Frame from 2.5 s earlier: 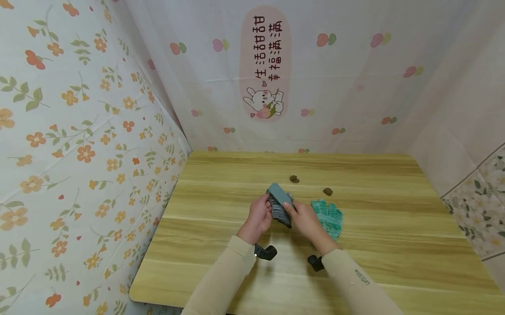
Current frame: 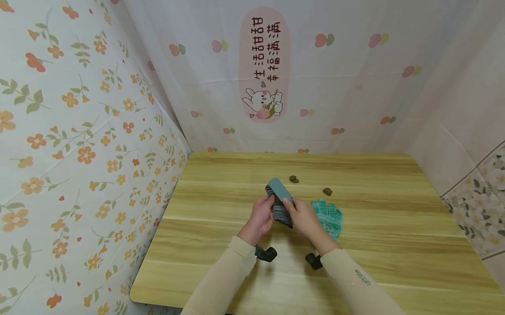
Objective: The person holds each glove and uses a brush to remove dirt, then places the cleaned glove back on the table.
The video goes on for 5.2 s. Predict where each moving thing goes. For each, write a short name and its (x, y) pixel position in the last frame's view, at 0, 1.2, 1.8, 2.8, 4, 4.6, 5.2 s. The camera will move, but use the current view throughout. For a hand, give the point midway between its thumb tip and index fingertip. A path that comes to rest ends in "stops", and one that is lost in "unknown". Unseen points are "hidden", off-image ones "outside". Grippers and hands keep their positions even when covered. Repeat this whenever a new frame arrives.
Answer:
right hand: (287, 202) (292, 211) (295, 212) (289, 211) (285, 203) (289, 211) (291, 212)

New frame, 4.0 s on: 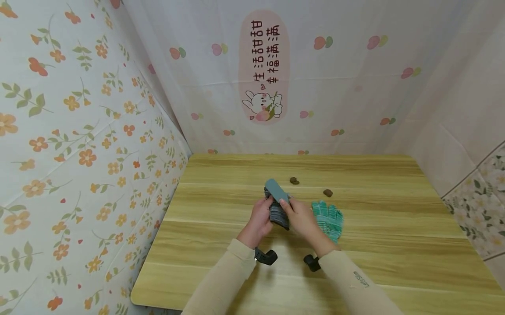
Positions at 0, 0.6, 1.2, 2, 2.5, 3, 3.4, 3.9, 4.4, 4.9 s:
right hand: (285, 205) (290, 212) (291, 213) (286, 210) (292, 213) (291, 211) (284, 211) (292, 214) stops

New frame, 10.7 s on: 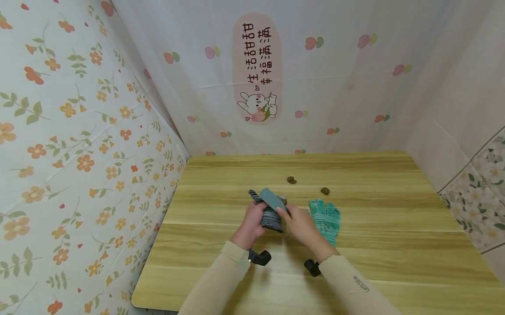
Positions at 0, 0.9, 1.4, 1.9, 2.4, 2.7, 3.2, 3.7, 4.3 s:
gray-blue brush: (275, 203) (281, 204) (283, 203) (286, 203) (278, 202) (283, 201) (287, 201) (286, 198) (280, 201)
right hand: (283, 214) (289, 216) (293, 216) (294, 214) (288, 214) (292, 215) (295, 214) (293, 211) (286, 212)

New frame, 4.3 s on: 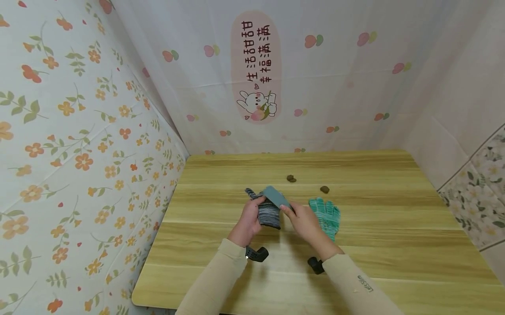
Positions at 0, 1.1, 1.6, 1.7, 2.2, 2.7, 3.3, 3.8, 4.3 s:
gray-blue brush: (279, 200) (288, 199) (289, 197) (288, 196) (281, 199) (287, 200) (294, 196) (297, 197) (293, 198)
brown dirt clump: hidden (274, 198) (274, 197) (274, 198) hidden hidden (283, 196) (296, 196) (296, 196)
right hand: (285, 211) (295, 211) (296, 209) (294, 209) (286, 208) (293, 210) (300, 206) (303, 208) (296, 211)

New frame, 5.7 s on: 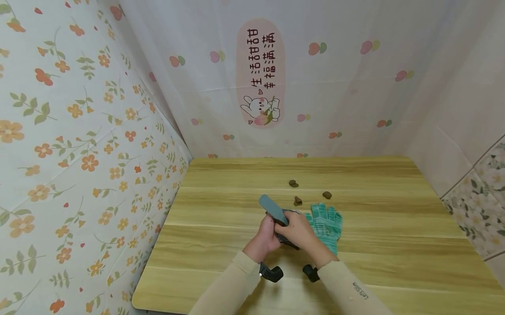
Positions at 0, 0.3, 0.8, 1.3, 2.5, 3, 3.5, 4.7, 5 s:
gray striped knit glove: (285, 234) (284, 234) (285, 231) (285, 222) (276, 216) stops
gray-blue brush: (275, 212) (276, 212) (281, 205) (286, 202) (290, 205) (289, 207) (283, 205) stops
left hand: (286, 211) (285, 213) (286, 208) (287, 215) (272, 201) (273, 206) (276, 207) (271, 208) (270, 207)
right hand: (281, 228) (281, 229) (283, 218) (289, 216) (296, 220) (296, 224) (287, 216) (291, 219) (292, 220)

